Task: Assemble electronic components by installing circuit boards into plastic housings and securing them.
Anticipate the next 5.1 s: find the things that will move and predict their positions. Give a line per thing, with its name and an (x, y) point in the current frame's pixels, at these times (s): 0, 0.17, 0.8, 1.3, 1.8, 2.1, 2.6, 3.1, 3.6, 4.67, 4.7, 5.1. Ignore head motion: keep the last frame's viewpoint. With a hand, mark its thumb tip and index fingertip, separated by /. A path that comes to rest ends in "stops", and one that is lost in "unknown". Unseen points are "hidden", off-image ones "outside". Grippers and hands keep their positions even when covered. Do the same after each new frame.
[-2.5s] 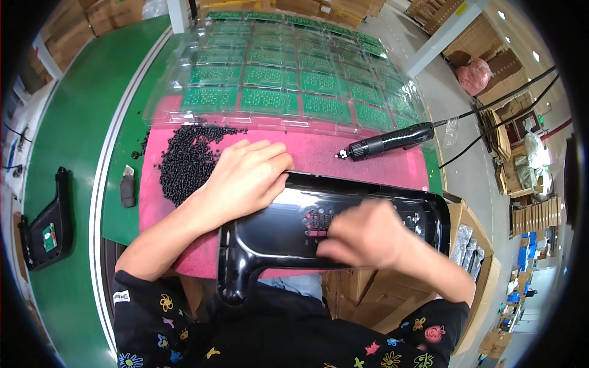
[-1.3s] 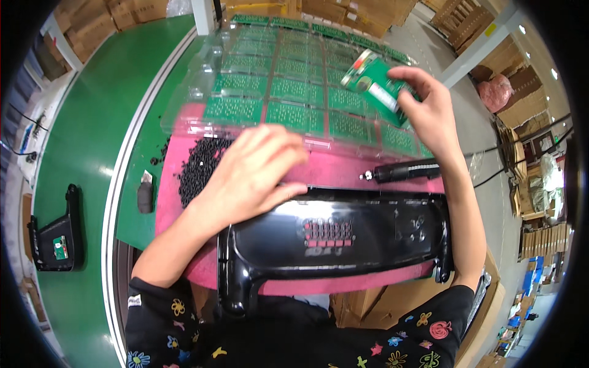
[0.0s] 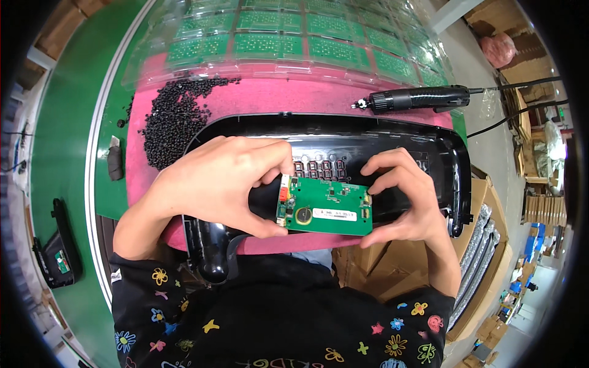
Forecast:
black plastic housing: (322, 170) (322, 170) (322, 170) (322, 170) (305, 165) (311, 169) (308, 163) (294, 157) stops
green circuit board: (326, 206) (322, 178) (309, 167) (303, 164) (300, 160) (306, 163) (303, 160) (296, 154) stops
black electric screwdriver: (414, 98) (414, 98) (414, 98) (414, 98) (414, 98) (413, 96) (425, 75) (386, 136) (381, 139) (392, 155) (393, 156) (407, 145)
left hand: (274, 224)/(285, 174) (276, 207)/(280, 156) (264, 189)/(268, 145) (263, 187)/(263, 140) (262, 196)/(272, 128) (277, 200)/(277, 125) (284, 154)/(278, 122) (276, 164)/(283, 193) (271, 156)/(275, 146) (274, 153)/(271, 141) (274, 153)/(271, 141) (271, 150)/(266, 142)
right hand: (362, 238)/(379, 187) (358, 203)/(373, 161) (346, 189)/(354, 148) (342, 188)/(348, 147) (390, 140)/(411, 103) (453, 78)/(461, 74) (483, 43)/(447, 30) (497, 108)/(449, 75) (477, 144)/(434, 105) (488, 190)/(473, 137) (487, 192)/(473, 139) (505, 182)/(489, 129)

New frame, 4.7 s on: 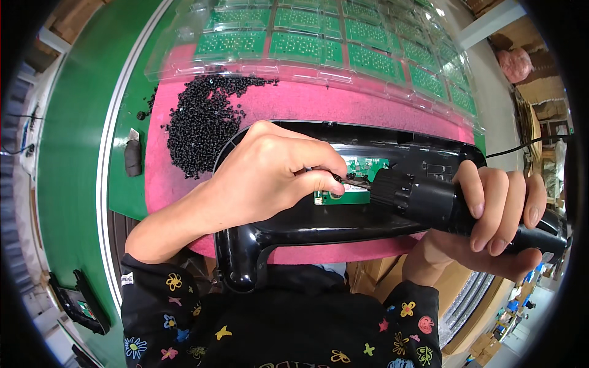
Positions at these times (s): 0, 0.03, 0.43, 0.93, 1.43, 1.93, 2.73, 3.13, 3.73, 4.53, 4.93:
black electric screwdriver: (460, 210) (460, 210) (472, 201) (482, 179) (481, 173) (476, 166) (456, 197) (452, 193) (446, 189) (446, 184) (443, 158)
left hand: (336, 184)/(336, 170) (336, 184)/(336, 170) (332, 178)/(328, 169) (333, 182)/(330, 170) (331, 224)/(324, 202) (323, 214)/(312, 198) (333, 216)/(326, 194) (333, 208)/(327, 185) (325, 172)/(328, 163) (316, 147)/(317, 143) (308, 155)/(307, 149)
right hand: (529, 266)/(529, 218) (528, 267)/(529, 219) (538, 257)/(539, 209) (527, 194)/(501, 148) (509, 185)/(482, 140) (494, 177)/(465, 135) (532, 215)/(519, 180) (529, 215)/(514, 175) (517, 222)/(505, 175) (494, 216)/(475, 153) (445, 179)/(414, 121)

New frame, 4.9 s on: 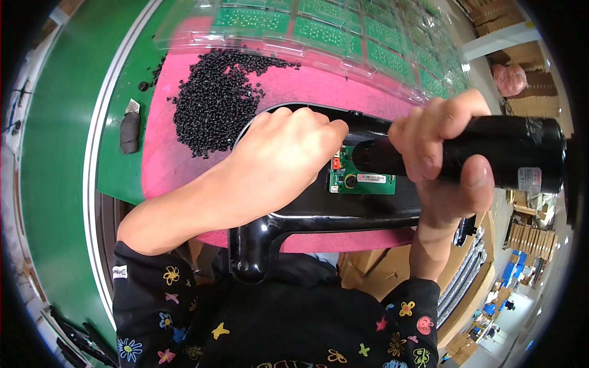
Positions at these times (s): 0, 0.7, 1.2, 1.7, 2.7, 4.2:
black electric screwdriver: (460, 155) (466, 180) (462, 195) (458, 205) (455, 214) (482, 197)
left hand: (327, 142)/(326, 137) (344, 164)/(339, 151) (351, 158)/(358, 149) (349, 145)/(363, 136) (346, 161)/(365, 145) (352, 179)/(362, 155)
right hand: (485, 166)/(450, 119) (538, 215)/(525, 171) (527, 230)/(503, 181) (493, 268)/(476, 201) (433, 306)/(433, 212) (507, 245)/(496, 190)

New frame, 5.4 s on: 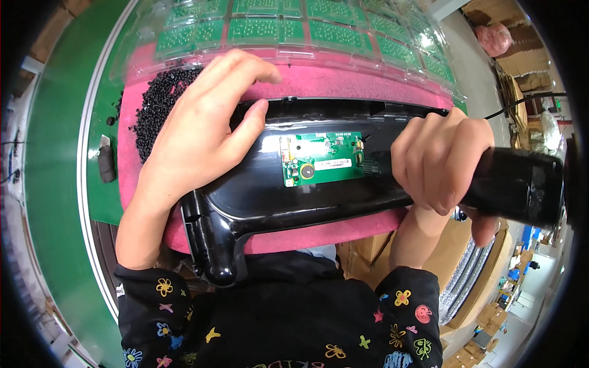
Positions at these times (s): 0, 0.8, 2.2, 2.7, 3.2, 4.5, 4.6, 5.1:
black plastic housing: (320, 164) (329, 188) (43, 205) (34, 238) stops
green circuit board: (322, 158) (322, 177) (45, 203) (40, 243) stops
black electric screwdriver: (465, 175) (417, 88) stops
black plastic housing: hidden hidden hidden hidden (466, 335) (330, 170) (332, 172) (326, 164)
left hand: (256, 103)/(269, 81) (266, 141)/(263, 124) (44, 209)/(49, 197) (52, 252)/(25, 226) (400, 313)/(427, 317) (278, 123)/(264, 118) (281, 126)/(269, 120) (275, 115)/(263, 109)
right hand: (471, 263)/(460, 202) (477, 81)/(480, 72) (466, 245)/(464, 250) unknown

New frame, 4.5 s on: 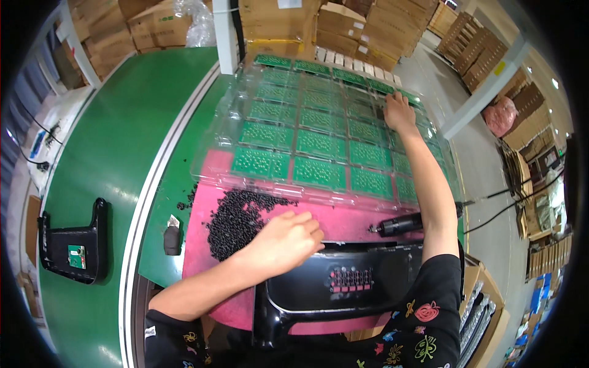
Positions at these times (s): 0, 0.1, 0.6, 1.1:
right hand: (389, 110)/(389, 99) (387, 109)/(387, 99) (396, 113)/(394, 97) (385, 97)/(386, 92)

